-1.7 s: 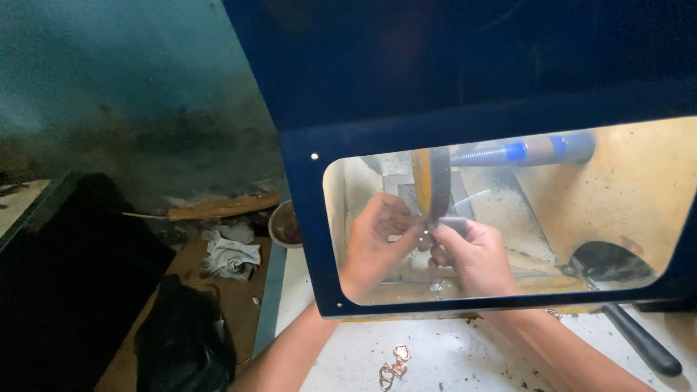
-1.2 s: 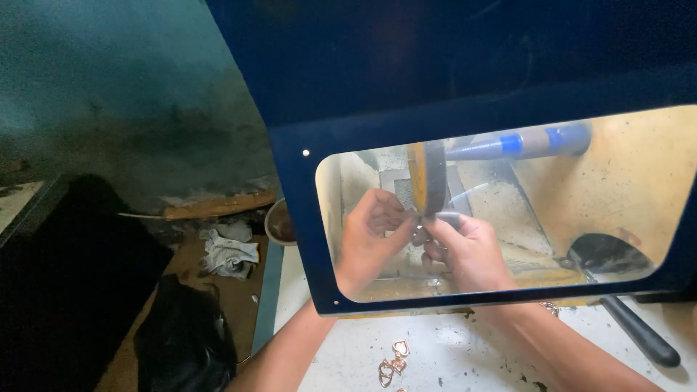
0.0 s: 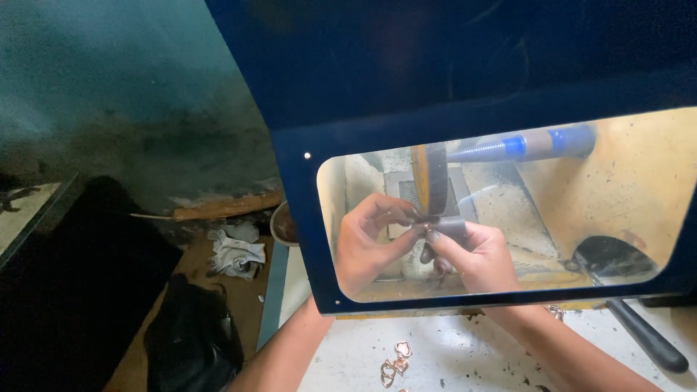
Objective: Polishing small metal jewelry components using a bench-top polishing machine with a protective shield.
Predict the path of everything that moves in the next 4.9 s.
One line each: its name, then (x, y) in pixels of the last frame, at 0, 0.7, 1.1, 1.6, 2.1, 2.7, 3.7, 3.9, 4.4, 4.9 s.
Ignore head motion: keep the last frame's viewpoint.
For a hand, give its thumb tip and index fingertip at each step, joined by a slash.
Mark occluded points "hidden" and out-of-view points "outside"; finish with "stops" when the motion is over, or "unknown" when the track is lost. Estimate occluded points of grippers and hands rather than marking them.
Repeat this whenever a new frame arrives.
left hand: (424, 231)/(406, 221) (426, 238)/(418, 218) (424, 238)/(416, 217) (426, 232)/(415, 219) (427, 230)/(413, 211) (422, 227)/(409, 206) (424, 233)/(413, 215) (424, 229)/(413, 213) (420, 223)/(407, 209) (423, 239)/(408, 221)
right hand: (426, 232)/(416, 235) (423, 239)/(417, 244) (423, 242)/(418, 241) (430, 238)/(423, 239) (425, 228)/(421, 249) (415, 219)/(416, 240) (423, 224)/(421, 238) (426, 223)/(421, 234) (422, 220)/(421, 229) (420, 234)/(415, 252)

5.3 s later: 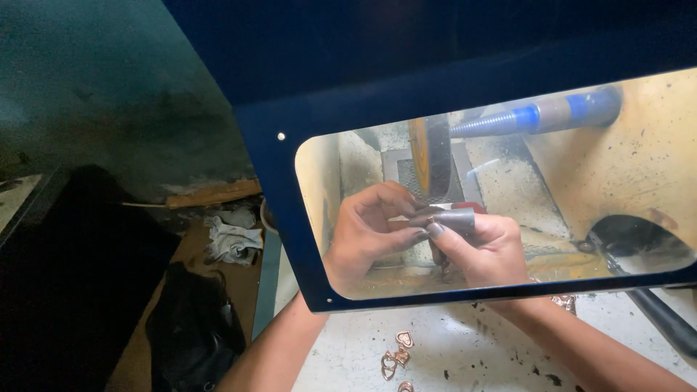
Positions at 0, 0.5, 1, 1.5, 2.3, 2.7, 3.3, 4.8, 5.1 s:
small rose-gold jewelry piece: (428, 223) (431, 224) (432, 224) (432, 223) (426, 201) (425, 204) (433, 226) (417, 195) (425, 206)
left hand: (426, 231)/(412, 211) (429, 232)/(417, 214) (433, 235)/(424, 215) (429, 237)/(427, 217) (422, 208)/(416, 194) (422, 211)/(414, 195) (430, 230)/(432, 220) (410, 197)/(399, 186) (418, 209)/(404, 199)
right hand: (426, 226)/(418, 227) (433, 226)/(423, 217) (436, 227)/(429, 221) (438, 230)/(432, 226) (426, 201)/(429, 222) (417, 206)/(428, 230) (438, 234)/(435, 232) (426, 200)/(440, 177) (423, 222)/(442, 183)

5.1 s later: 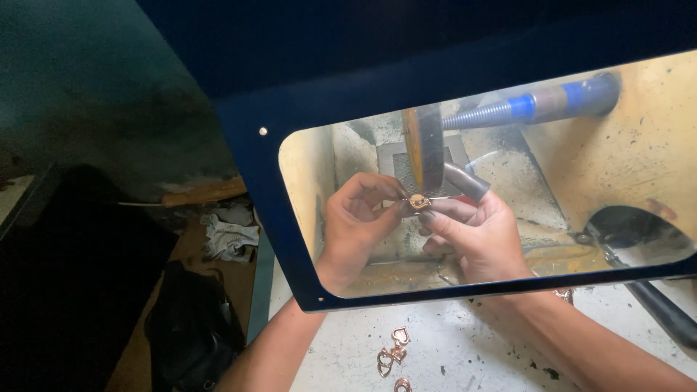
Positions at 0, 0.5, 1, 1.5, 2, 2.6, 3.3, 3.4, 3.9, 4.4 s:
left hand: (410, 205)/(396, 195) (417, 200)/(406, 187) (406, 202)/(401, 188) (413, 204)/(407, 190) (418, 204)/(419, 195) (418, 202)/(417, 195) (421, 205)/(431, 204) stops
right hand: (416, 219)/(436, 177) (425, 199)/(445, 165) (411, 213)/(454, 158) (420, 201)/(446, 158) (426, 202)/(452, 153) (419, 195)/(448, 152) (413, 212)/(445, 162) (423, 213)/(450, 159) (427, 201)/(450, 153) (422, 200)/(445, 164)

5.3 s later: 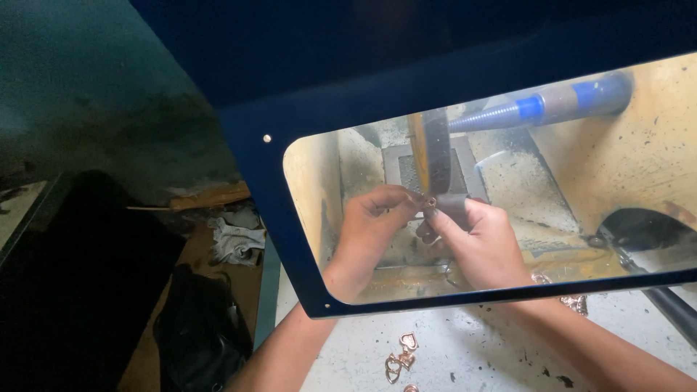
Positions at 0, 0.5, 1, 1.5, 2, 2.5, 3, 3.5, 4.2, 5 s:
small rose-gold jewelry piece: (428, 204) (422, 196) (422, 195) (431, 208) (503, 311) (506, 309) hidden hidden hidden hidden
rose-gold heart-shaped pendant: (408, 342) (408, 342) (408, 342) (408, 342) (408, 342) (408, 342) (405, 339) (415, 286) (428, 212) (416, 193)
red polishing compound block: hidden hidden hidden hidden (473, 208) (453, 218) (469, 210) (469, 210) hidden hidden
left hand: (418, 205)/(425, 202) (413, 190)/(417, 182) (419, 191)/(417, 177) (429, 209)/(428, 201) (496, 306)/(489, 301) (396, 193)/(407, 191) (399, 194)/(410, 188) (400, 196)/(409, 189) (431, 214)/(426, 197) (417, 193)/(387, 192)
right hand: (419, 213)/(415, 207) (422, 204)/(417, 211) (422, 193)/(421, 204) (423, 226)/(425, 234) (466, 189)/(471, 198) (442, 239)/(432, 232) (421, 342)/(404, 317) (413, 278)/(412, 256) (423, 220)/(440, 190) (420, 198)/(444, 166)

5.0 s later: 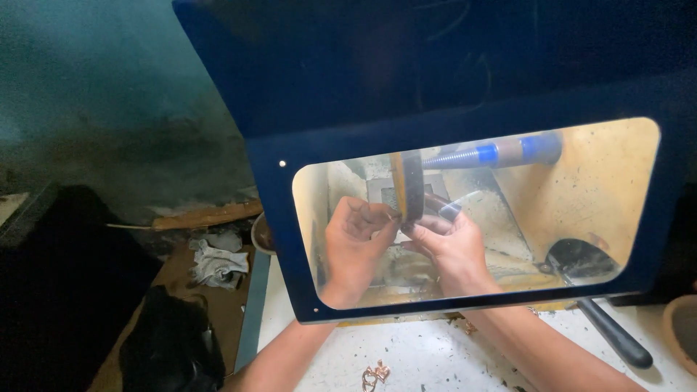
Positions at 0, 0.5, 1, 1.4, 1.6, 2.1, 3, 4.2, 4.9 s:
rose-gold heart-shaped pendant: (399, 220) (399, 221) (406, 231) (408, 224) (408, 225) (405, 226) (406, 223) (411, 226) (410, 229)
left hand: (400, 220)/(374, 218) (397, 219)/(373, 217) (400, 233)/(381, 215) (404, 227)/(373, 205) (405, 226)/(373, 205) (402, 224)/(371, 203) (403, 226)/(377, 201) (409, 232)/(387, 204) (406, 234)/(383, 194)

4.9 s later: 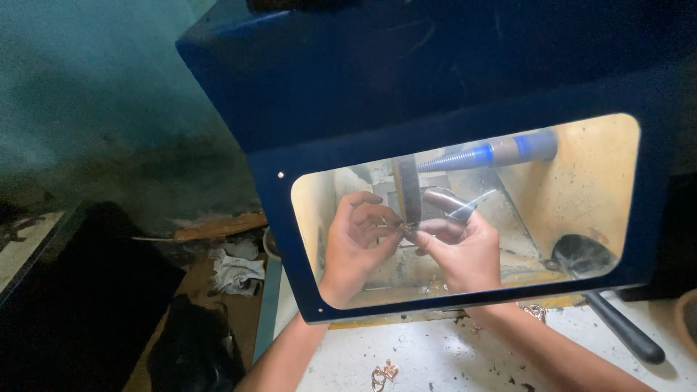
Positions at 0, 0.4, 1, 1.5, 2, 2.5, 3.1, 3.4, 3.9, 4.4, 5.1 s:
left hand: (405, 235)/(382, 197) (411, 237)/(388, 204) (400, 221)/(378, 200) (409, 237)/(390, 206) (402, 230)/(386, 206) (397, 225)/(380, 205) (399, 224)/(381, 202) (407, 237)/(391, 208) (409, 238)/(410, 224) (410, 242)/(413, 233) (409, 237)/(405, 228)
right hand: (409, 232)/(425, 197) (412, 237)/(430, 203) (402, 222)/(423, 202) (411, 238)/(430, 197) (413, 226)/(430, 205) (402, 221)/(427, 207) (400, 222)/(425, 207) (416, 227)/(431, 204) (417, 229)/(427, 206) (417, 234)/(427, 211) (412, 248)/(404, 241)

